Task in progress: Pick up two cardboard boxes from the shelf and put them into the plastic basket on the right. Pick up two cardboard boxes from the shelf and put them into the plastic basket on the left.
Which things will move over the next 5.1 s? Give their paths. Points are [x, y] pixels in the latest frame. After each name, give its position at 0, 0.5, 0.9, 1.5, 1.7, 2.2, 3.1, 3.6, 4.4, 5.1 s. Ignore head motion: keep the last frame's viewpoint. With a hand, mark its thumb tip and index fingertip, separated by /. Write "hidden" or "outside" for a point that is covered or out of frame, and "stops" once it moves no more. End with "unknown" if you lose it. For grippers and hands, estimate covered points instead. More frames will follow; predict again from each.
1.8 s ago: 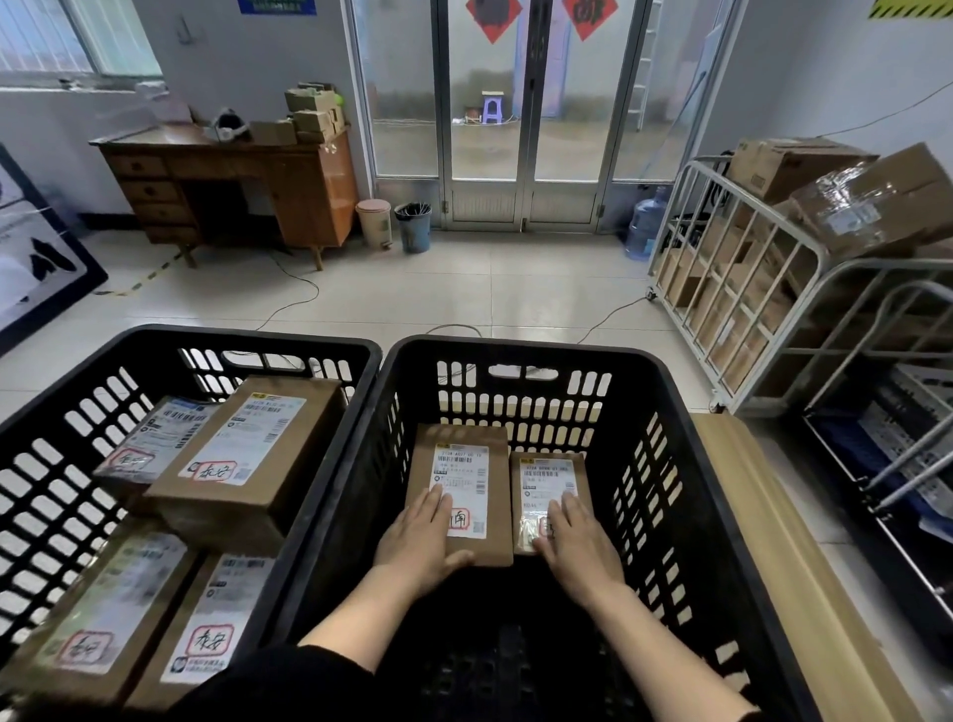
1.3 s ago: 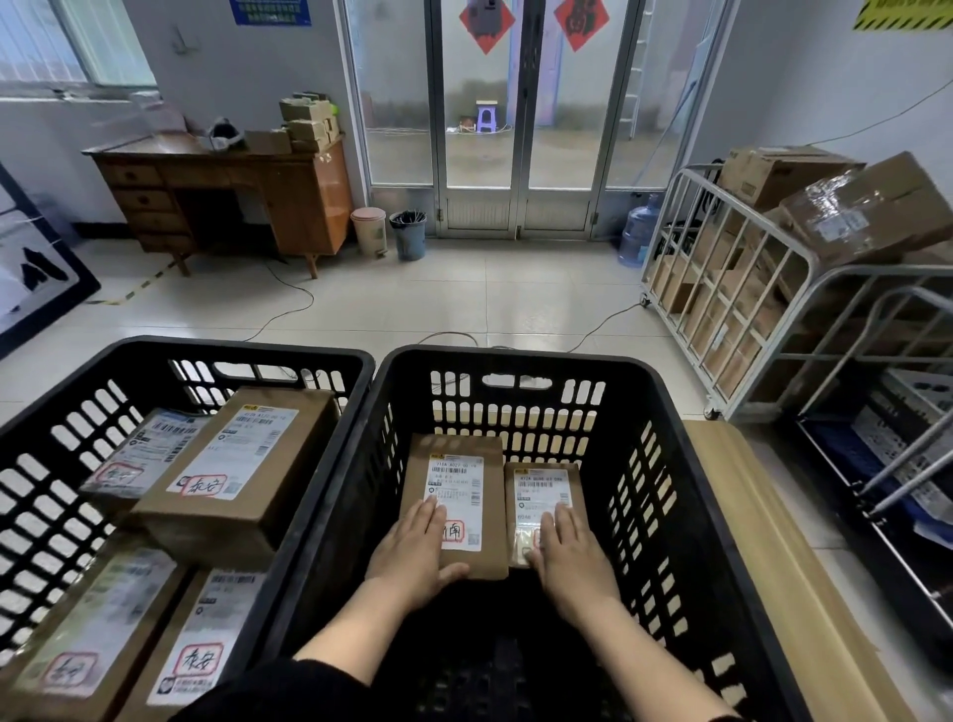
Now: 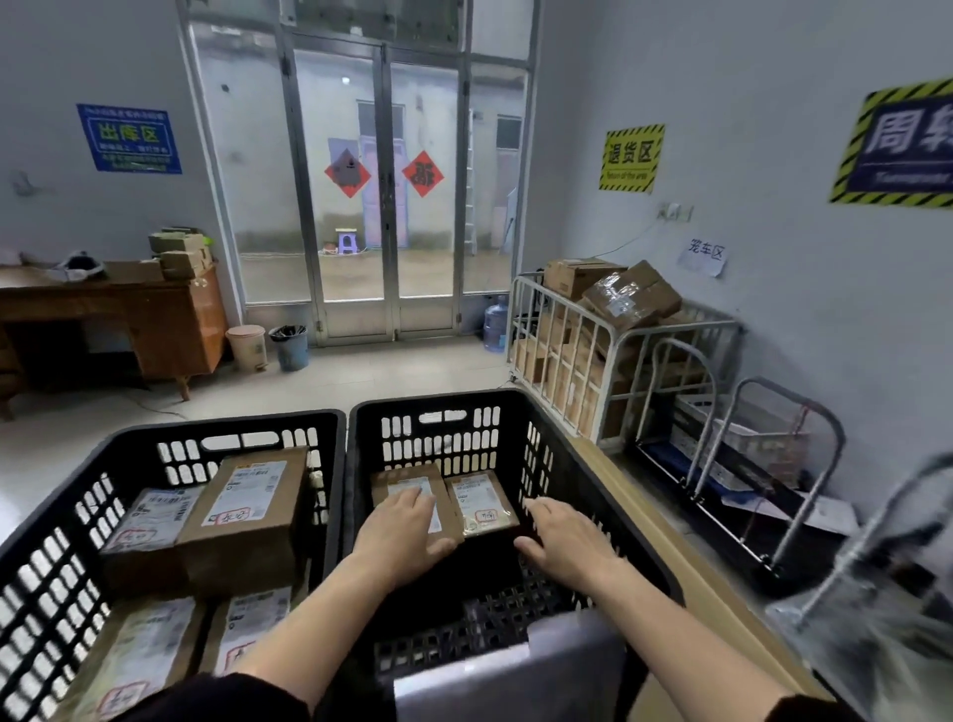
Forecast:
left hand: [457, 532]/[436, 484] [570, 660]/[550, 568] outside/[808, 674] unknown
right hand: [514, 532]/[523, 492] [677, 703]/[700, 646] outside unknown

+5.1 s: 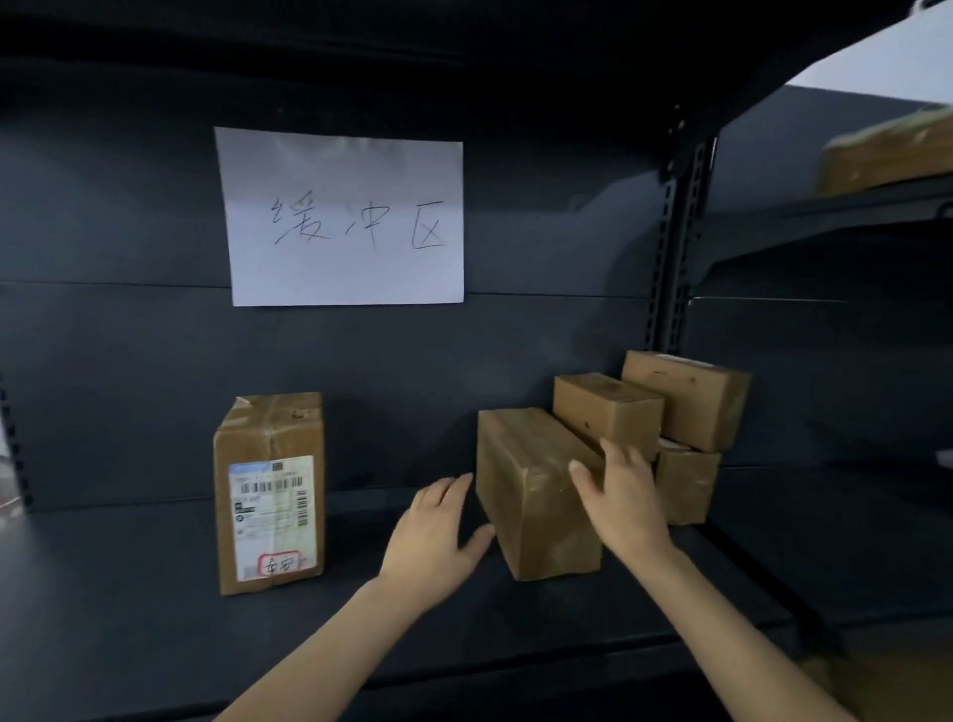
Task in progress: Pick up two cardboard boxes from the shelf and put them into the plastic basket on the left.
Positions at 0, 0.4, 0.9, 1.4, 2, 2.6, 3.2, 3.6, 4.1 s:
narrow cardboard box with blue-topped label: [271, 491] [271, 491] [271, 491] [271, 491] [271, 491] [274, 487] [251, 475] [204, 488] [25, 569]
large taped cardboard box: [538, 491] [472, 483] [441, 502] [445, 440] [424, 469] [395, 465] [377, 452] [350, 452] [245, 484]
left hand: [492, 516]/[470, 458] [448, 475]/[443, 460] [377, 488]/[387, 500] [395, 514]/[407, 478] [372, 562]/[364, 492] [244, 590]/[212, 531] [252, 578]/[238, 501] [207, 602]/[192, 520] [48, 720]/[6, 611]
right hand: [572, 460]/[601, 435] [485, 455]/[493, 423] [462, 459]/[466, 438] [487, 495]/[487, 457] [449, 546]/[464, 489] [414, 532]/[431, 487] [402, 493]/[407, 468] [380, 497]/[385, 466] [285, 535]/[286, 500]

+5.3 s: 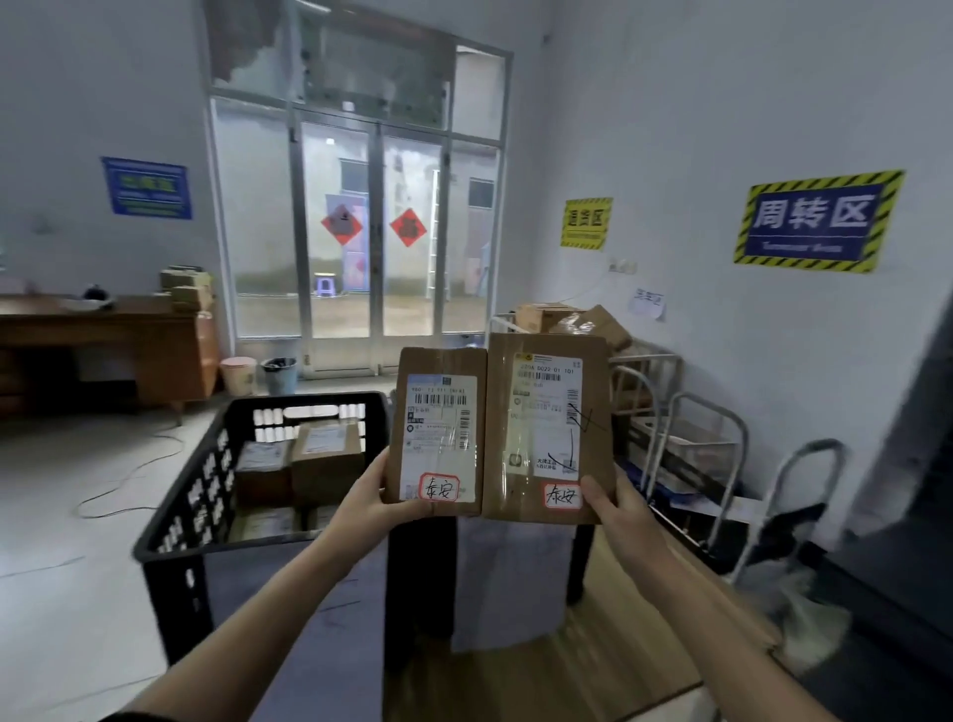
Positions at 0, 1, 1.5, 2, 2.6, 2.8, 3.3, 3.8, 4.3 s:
narrow cardboard box with blue-topped label: [438, 432] [230, 451] [250, 500] stops
large taped cardboard box: [546, 429] [323, 432] [328, 485] [329, 506] [328, 500] stops
left hand: [439, 508]/[424, 455] [216, 471]/[223, 468] [230, 520]/[228, 528] [241, 518]/[242, 517] [235, 498]/[234, 485] [243, 489]/[243, 469] [253, 512]/[250, 478] [244, 491]/[240, 462] [255, 495]/[244, 461]
right hand: [579, 476]/[579, 452] [351, 450]/[353, 451] [348, 497]/[351, 511] [349, 504]/[348, 507] [340, 493]/[349, 474] [327, 505]/[331, 472] [325, 510]/[327, 486] [326, 495]/[331, 468] [339, 495]/[342, 465]

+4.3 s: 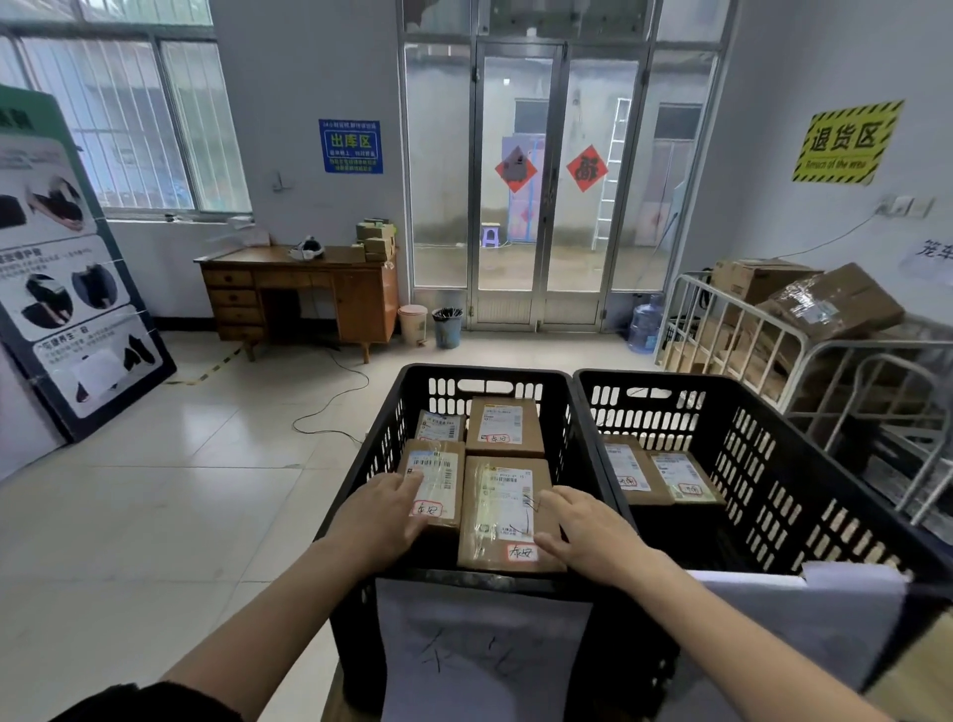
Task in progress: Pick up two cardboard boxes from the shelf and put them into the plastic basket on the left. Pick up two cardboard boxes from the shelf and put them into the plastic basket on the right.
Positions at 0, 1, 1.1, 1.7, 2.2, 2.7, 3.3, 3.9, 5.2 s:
left hand: [433, 508]/[423, 459] outside/[734, 635] outside/[806, 660] unknown
right hand: [531, 529]/[533, 482] outside outside unknown

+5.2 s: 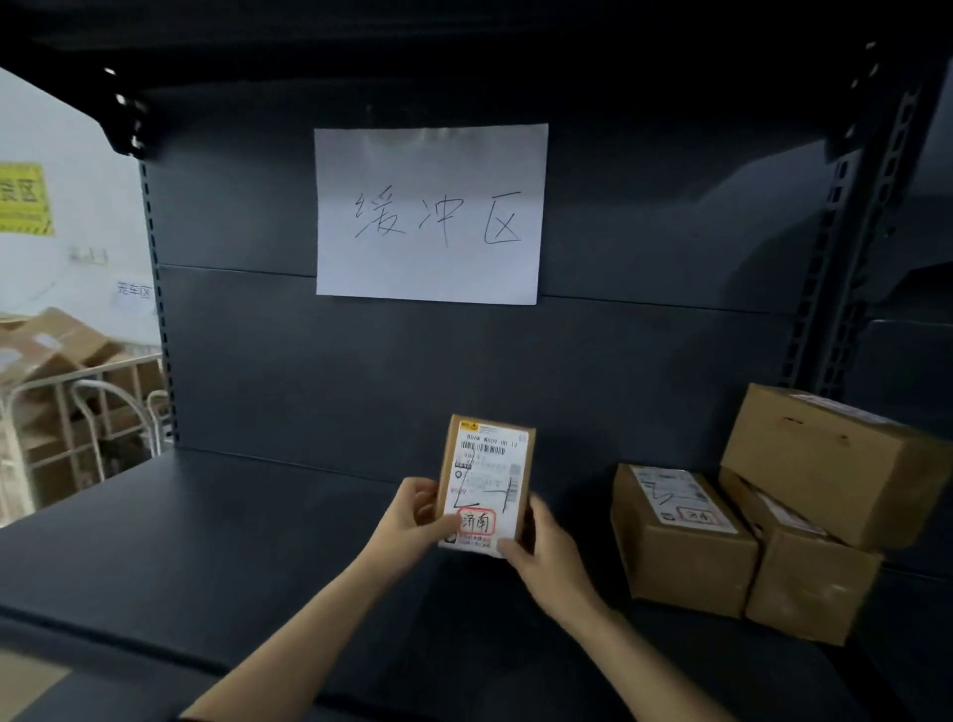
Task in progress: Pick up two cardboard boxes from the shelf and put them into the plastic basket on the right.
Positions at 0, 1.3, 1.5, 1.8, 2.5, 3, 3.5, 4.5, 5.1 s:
small cardboard box with white label: [485, 485] [463, 504] [463, 504] [463, 504] [463, 504] [463, 504] [467, 504] [476, 494] [355, 528]
slightly wider small cardboard box with white label: [682, 539] [682, 539] [682, 539] [683, 536] [642, 474] [604, 516] [570, 512] [584, 500] [478, 512]
left hand: [462, 520]/[446, 493] [608, 519]/[579, 449] [651, 524]/[617, 469] [658, 509]/[622, 499] [607, 534]/[596, 466] [567, 582]/[558, 499] [446, 560]/[407, 504] [466, 578]/[440, 494] [350, 627]/[311, 532]
right hand: [496, 537]/[505, 487] [686, 525]/[708, 470] [735, 550]/[752, 495] [732, 560]/[749, 511] [675, 541]/[693, 490] [624, 580]/[649, 508] [587, 576]/[605, 516] [592, 581]/[619, 503] [488, 609]/[514, 515]

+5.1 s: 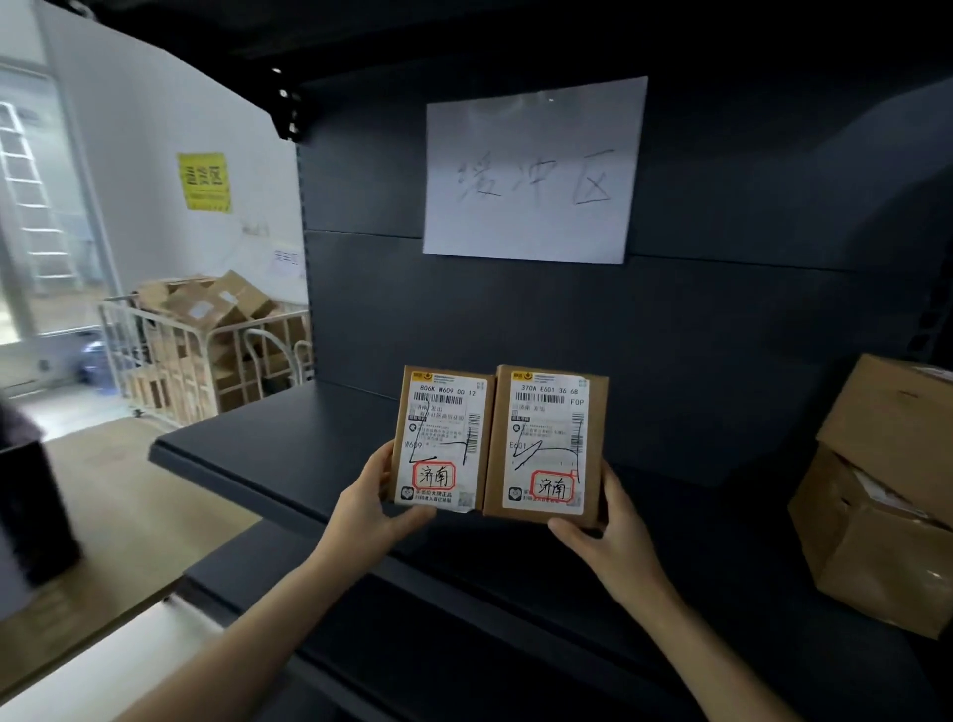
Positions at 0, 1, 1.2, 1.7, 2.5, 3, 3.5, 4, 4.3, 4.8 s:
small cardboard box with white label: [442, 441] outside outside outside outside outside stops
slightly wider small cardboard box with white label: [546, 445] outside outside outside outside outside stops
left hand: [434, 511]/[409, 438] outside outside outside outside outside outside outside outside outside
right hand: [546, 522]/[577, 449] outside outside outside outside outside outside outside outside outside

